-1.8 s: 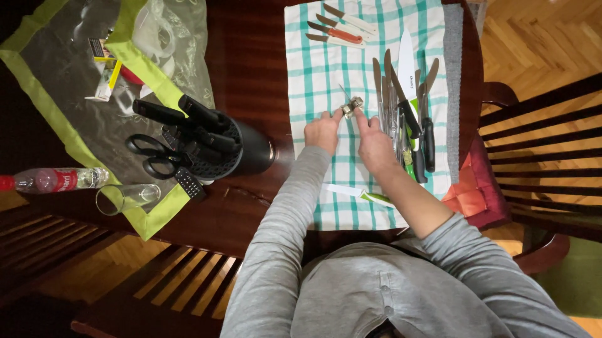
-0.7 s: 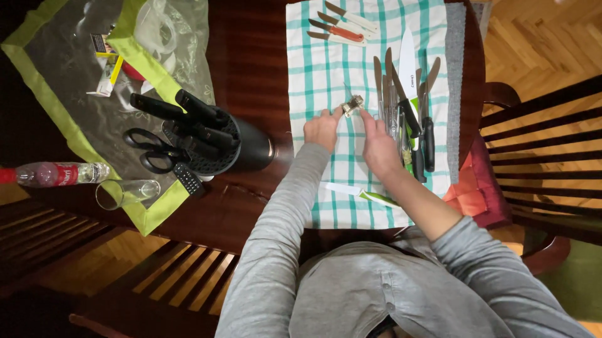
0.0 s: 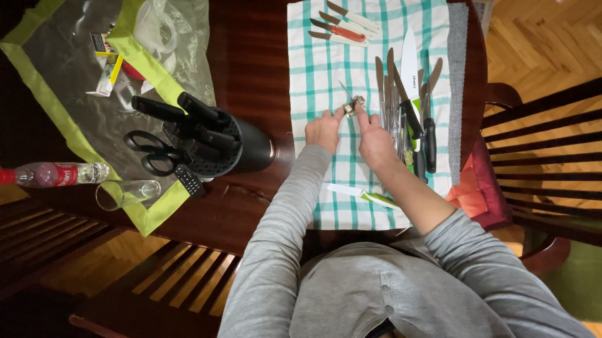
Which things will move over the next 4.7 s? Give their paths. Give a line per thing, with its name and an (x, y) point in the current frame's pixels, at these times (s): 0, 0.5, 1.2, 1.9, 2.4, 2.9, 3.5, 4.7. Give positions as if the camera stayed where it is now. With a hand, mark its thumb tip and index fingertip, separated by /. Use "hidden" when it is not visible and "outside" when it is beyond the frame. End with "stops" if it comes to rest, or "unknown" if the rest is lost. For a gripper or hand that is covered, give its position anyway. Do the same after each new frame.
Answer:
small thin-bladed knife: (353, 100) (363, 118) (356, 105) (351, 101) (365, 120) (363, 116) (350, 100) (366, 120)
right hand: (369, 137)/(357, 107) (382, 157)/(368, 125) (374, 142)/(362, 112) (369, 137)/(357, 108) (384, 159)/(373, 128) (380, 151)/(368, 124) (366, 135)/(355, 106) (387, 161)/(374, 130)

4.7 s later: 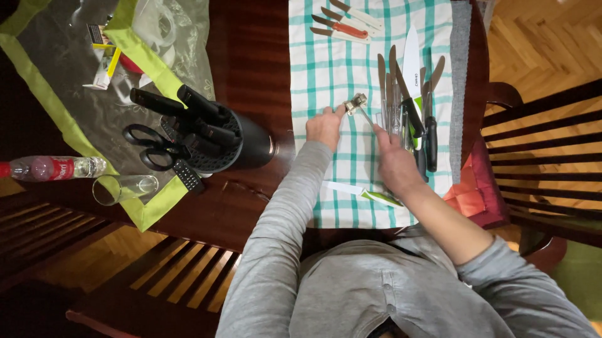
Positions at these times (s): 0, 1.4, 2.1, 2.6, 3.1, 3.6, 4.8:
small thin-bladed knife: (368, 117) (360, 110) (358, 104) (349, 92) (357, 107) (367, 117) (354, 101)
right hand: (388, 159)/(376, 127) (376, 147)/(365, 116) (374, 139)/(362, 110) (366, 129)/(352, 99) (375, 145)/(362, 114) (387, 154)/(376, 127) (372, 137)/(359, 109)

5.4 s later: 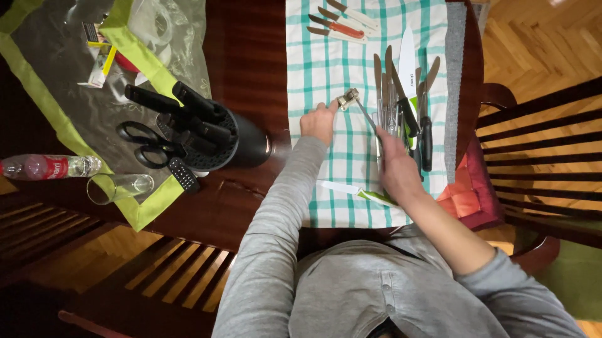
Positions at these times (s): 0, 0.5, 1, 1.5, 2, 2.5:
small thin-bladed knife: (368, 119) (346, 91) (347, 95) (361, 114) (356, 103) (345, 90)
right hand: (388, 159)/(377, 130) (362, 128)/(349, 99) (364, 129)/(352, 100) (382, 156)/(370, 124) (372, 137)/(361, 107) (362, 127)/(350, 98)

